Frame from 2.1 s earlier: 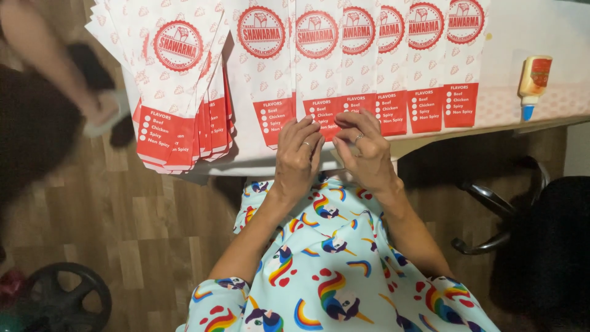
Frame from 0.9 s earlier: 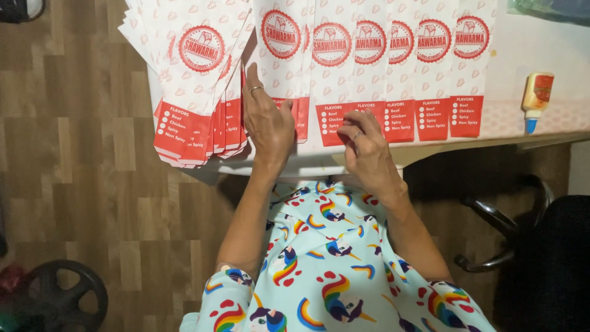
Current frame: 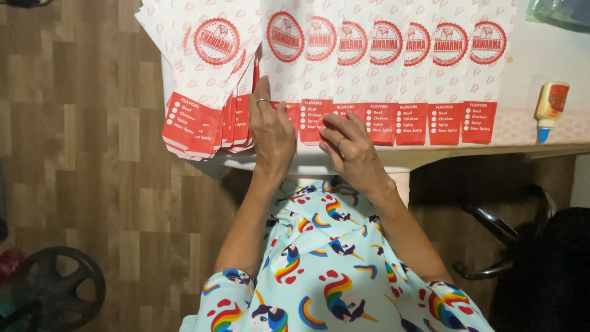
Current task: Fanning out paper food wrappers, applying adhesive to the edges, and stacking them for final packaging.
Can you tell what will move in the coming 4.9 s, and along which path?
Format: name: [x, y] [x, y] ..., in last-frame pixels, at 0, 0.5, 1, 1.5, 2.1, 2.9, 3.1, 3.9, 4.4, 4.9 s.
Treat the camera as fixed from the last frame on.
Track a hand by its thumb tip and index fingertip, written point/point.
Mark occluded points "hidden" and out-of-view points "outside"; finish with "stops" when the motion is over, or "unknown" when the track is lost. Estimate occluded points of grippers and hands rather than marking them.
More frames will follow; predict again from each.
stack of shawarma wrappers: [210, 72] [210, 72] [211, 74] [204, 68] [203, 64] [203, 66] [206, 64] [197, 67] stops
red and white shawarma wrapper: [283, 62] [285, 70] [285, 70] [285, 70] [285, 70] [285, 70] [285, 70] [292, 71] [280, 69] [276, 66]
left hand: [280, 103]/[267, 81] [274, 93]/[254, 75] [185, 62]/[168, 66] [188, 58]/[175, 48] [194, 62]/[155, 42] [198, 64]/[139, 34] [197, 62]/[130, 35] [288, 153]/[288, 139] [291, 151]/[284, 136] [297, 153]/[293, 129]
right hand: [318, 143]/[320, 132] [317, 143]/[320, 133] [257, 114]/[259, 84] [212, 93]/[236, 48] [208, 78]/[247, 41] [212, 87]/[221, 38] [235, 89]/[237, 52] [307, 147]/[304, 133] [312, 152]/[310, 136] [322, 151]/[326, 131]

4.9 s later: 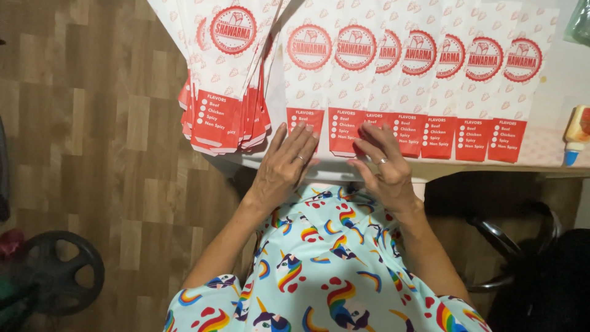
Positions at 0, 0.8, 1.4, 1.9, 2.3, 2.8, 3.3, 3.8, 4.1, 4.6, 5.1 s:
left hand: [322, 160]/[321, 136] [335, 157]/[336, 145] [337, 150]/[334, 146] [328, 156]/[331, 145] [297, 159]/[297, 145] [294, 156]/[293, 149] [294, 148]/[292, 148] [287, 144]/[289, 138] [289, 145]/[291, 140] [313, 165]/[325, 155] [499, 154]/[503, 148]
right hand: [347, 159]/[353, 140] [343, 161]/[346, 151] [344, 152]/[349, 152] [348, 152]/[344, 145] [322, 156]/[317, 146] [304, 156]/[306, 151] [305, 150]/[308, 150] [312, 149]/[309, 146] [302, 148]/[309, 140] [451, 133]/[458, 119] [556, 140]/[576, 132]

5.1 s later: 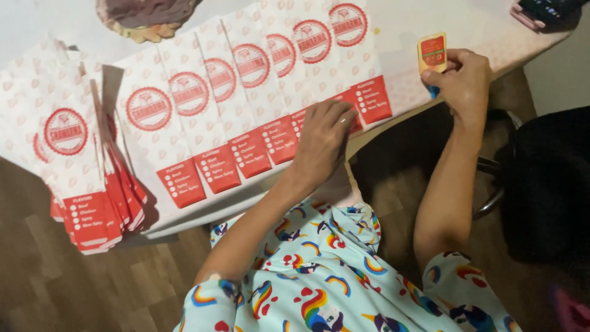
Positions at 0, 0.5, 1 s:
glue bottle with blue nozzle: [432, 60] [430, 104] [426, 106]
left hand: [352, 124]/[352, 117] [375, 113]/[371, 110] [365, 120]/[367, 113]
right hand: [423, 73]/[436, 58] [431, 104]/[445, 98] [418, 107]/[435, 103]

